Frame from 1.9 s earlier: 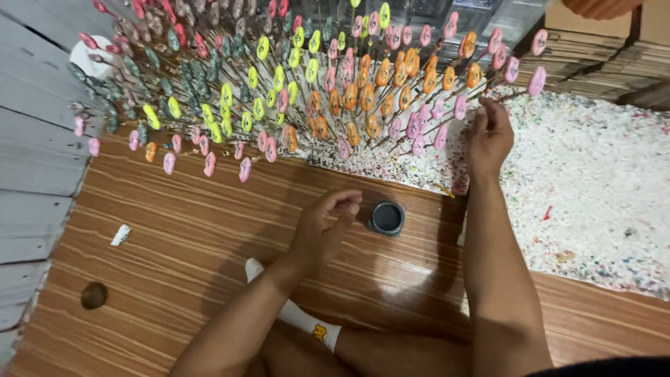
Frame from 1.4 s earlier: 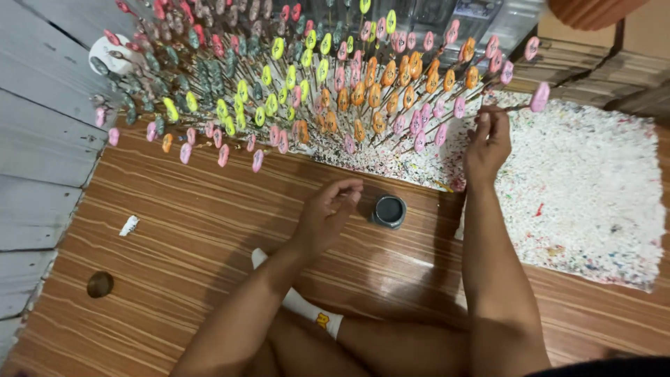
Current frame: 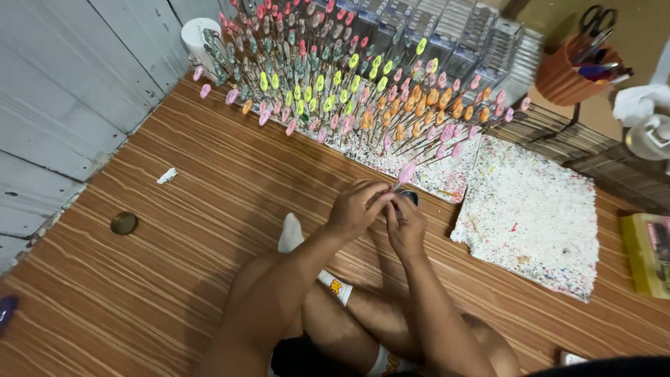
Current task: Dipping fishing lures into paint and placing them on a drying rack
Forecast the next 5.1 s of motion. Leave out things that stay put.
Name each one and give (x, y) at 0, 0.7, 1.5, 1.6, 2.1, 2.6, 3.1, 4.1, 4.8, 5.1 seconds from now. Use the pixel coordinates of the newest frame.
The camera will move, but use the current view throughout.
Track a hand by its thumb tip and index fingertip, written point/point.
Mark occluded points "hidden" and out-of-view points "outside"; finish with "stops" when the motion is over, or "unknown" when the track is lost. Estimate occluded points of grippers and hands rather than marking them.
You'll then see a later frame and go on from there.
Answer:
pink lure on a stick: (406, 173) (381, 122) (387, 126) (384, 127) (385, 122) (384, 123) (381, 126) (380, 131) (379, 131) (387, 117)
left hand: (389, 197)/(389, 187) (369, 148)/(371, 145) (373, 146)/(376, 143) (369, 147)/(373, 144) (371, 145)/(376, 142) (371, 146)/(375, 144) (370, 148)/(373, 146) (369, 151)/(371, 147) (370, 153)/(370, 147) (372, 158)/(369, 151)
right hand: (386, 202)/(384, 197) (357, 198)/(365, 170) (350, 208)/(357, 183) (352, 208)/(358, 184) (351, 208)/(357, 184) (351, 209)/(357, 185) (350, 209)/(357, 185) (352, 210)/(356, 184) (351, 211)/(356, 187) (357, 212)/(364, 187)

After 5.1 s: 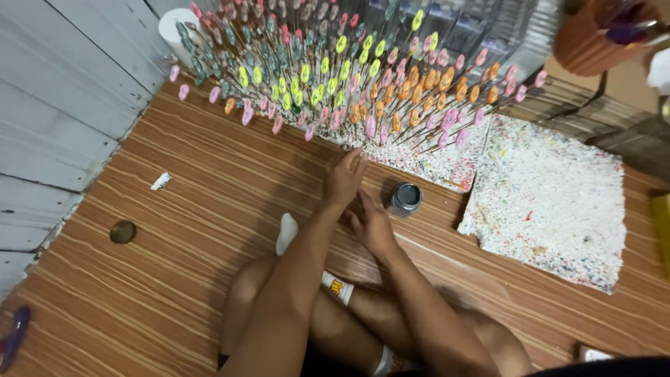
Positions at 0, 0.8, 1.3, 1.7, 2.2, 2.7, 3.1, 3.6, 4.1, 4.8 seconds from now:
pink lure on a stick: (520, 93) (520, 93) (520, 93) (520, 93) (520, 93) (520, 93) (520, 93) (520, 93) (520, 93) (579, 73)
left hand: (365, 159)/(361, 151) (365, 212)/(369, 194) (370, 215)/(370, 198) (370, 219)/(372, 202) (371, 218)/(376, 202) (377, 215)/(381, 200) (381, 203)/(381, 188) (386, 173)/(383, 166) (403, 160)/(399, 145) (402, 165)/(399, 155)
right hand: (352, 216)/(358, 190) (402, 232)/(418, 208) (414, 226)/(430, 208) (411, 229)/(426, 211) (408, 231)/(421, 215) (416, 229)/(429, 214) (451, 210)/(464, 197) (485, 167)/(498, 156) (493, 120)/(508, 110) (511, 109)/(510, 103)

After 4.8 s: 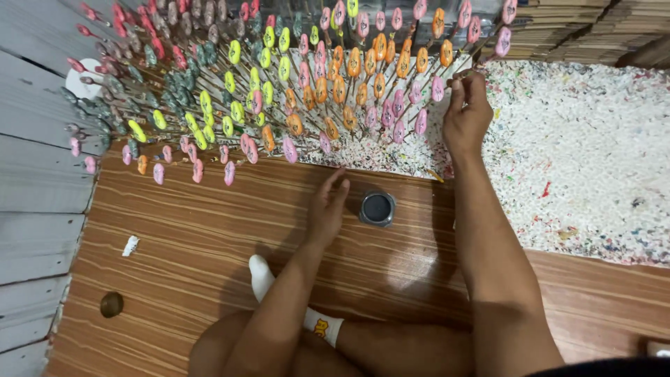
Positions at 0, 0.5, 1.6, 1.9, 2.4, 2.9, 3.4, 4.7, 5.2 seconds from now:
pink lure on a stick: (502, 42) (495, 83) (324, 285) (316, 281) (313, 282) (311, 254) (271, 187) (289, 176) (279, 172)
left hand: (348, 184)/(345, 170) (334, 192)/(334, 179) (334, 291)/(333, 279) (331, 287)/(328, 276) (328, 287)/(325, 276) (319, 270)/(321, 258) (288, 192)/(289, 183) (300, 171)/(297, 163) (294, 169)/(294, 163)
right hand: (461, 82)/(457, 76) (459, 110)/(456, 108) (348, 275)/(339, 269) (340, 280)/(336, 273) (337, 279)/(332, 274) (337, 257)/(331, 252) (321, 250)/(318, 233) (320, 240)/(318, 223) (317, 240)/(316, 223)

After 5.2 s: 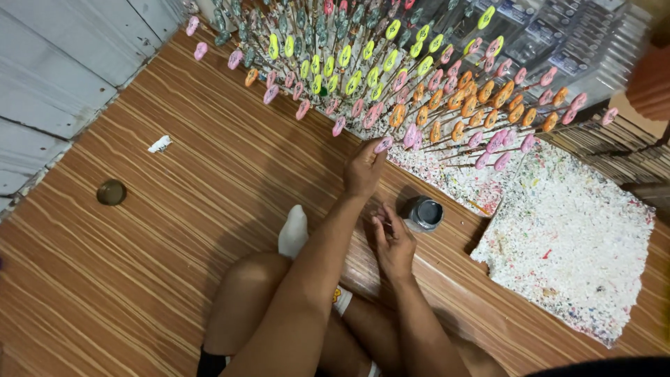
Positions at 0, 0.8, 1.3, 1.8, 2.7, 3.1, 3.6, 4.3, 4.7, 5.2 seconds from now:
pink lure on a stick: (383, 145) (386, 141) (399, 149) stops
thin yellow paintbrush: (477, 207) (477, 207) (490, 206) (513, 236) (485, 292) (500, 310) (527, 331) outside outside outside
left hand: (380, 148)/(387, 143) (387, 148)/(388, 139) (385, 168)/(385, 157) (391, 192)/(396, 186) (402, 276)/(406, 271) (471, 324)/(475, 317) (488, 323)/(491, 317) outside outside outside
right hand: (374, 220)/(384, 204) (510, 218)/(521, 215) (481, 204)/(483, 199) (506, 229)/(497, 225) (490, 288)/(480, 285) (491, 303)/(491, 299) (530, 329)/(523, 322) outside outside outside

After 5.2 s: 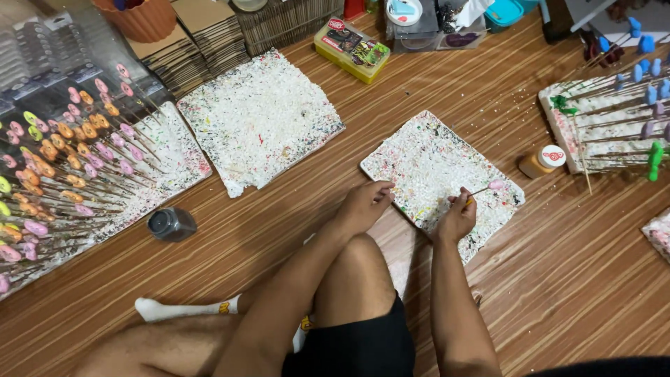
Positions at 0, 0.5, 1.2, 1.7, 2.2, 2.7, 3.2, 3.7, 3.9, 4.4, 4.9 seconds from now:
pink lure on a stick: (497, 185) (486, 172) (279, 124) (52, 235) outside outside outside outside outside (1, 244) (37, 257)
thin yellow paintbrush: (464, 206) (455, 194) (293, 170) (136, 246) (141, 201) (149, 220) (150, 222) (145, 226) (147, 221) (128, 205) (116, 226)
left hand: (390, 199)/(393, 187) (389, 201)/(392, 189) (233, 208)/(237, 199) (82, 264)/(70, 247) (40, 256)/(54, 239) (53, 250)/(63, 235) (41, 249)/(50, 234) (48, 249)/(57, 234) (52, 247)/(54, 231) (70, 250)/(92, 241) (99, 260)/(113, 251)
right hand: (465, 193)/(463, 188) (454, 182)/(450, 177) (278, 163)/(272, 165) (125, 254)/(125, 254) (137, 198)/(141, 217) (145, 218)/(146, 222) (148, 225)/(147, 225) (144, 228)/(144, 228) (149, 220)/(146, 221) (126, 195)/(128, 200) (104, 237)/(106, 236)

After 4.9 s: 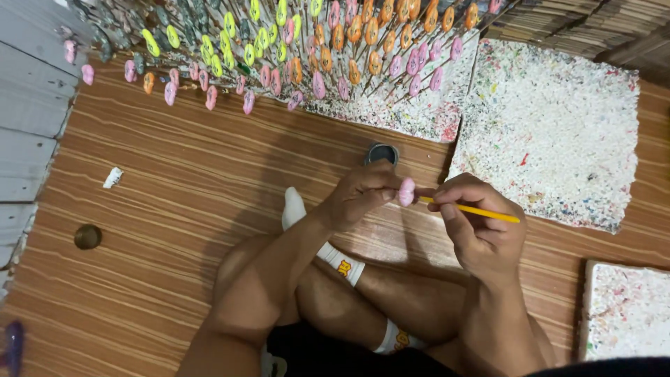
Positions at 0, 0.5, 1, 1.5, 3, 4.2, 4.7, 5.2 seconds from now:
pink lure on a stick: (407, 192) (409, 197) (410, 199) (412, 200) (411, 200) (386, 150) (364, 120) (381, 137)
thin yellow paintbrush: (469, 209) (464, 214) (461, 216) (466, 214) (462, 222) (430, 163) (410, 163) (453, 159)
left hand: (392, 195)/(406, 197) (392, 198)/(410, 198) (392, 200)/(409, 203) (393, 201)/(408, 204) (394, 200)/(408, 203) (374, 170)/(391, 165) (363, 153)/(377, 138) (389, 171)/(400, 161)
right hand: (444, 206)/(443, 202) (435, 206)/(434, 208) (431, 207)/(430, 209) (439, 204)/(437, 206) (433, 212)/(431, 213) (427, 158)/(424, 161) (407, 165)/(408, 163) (454, 151)/(455, 154)

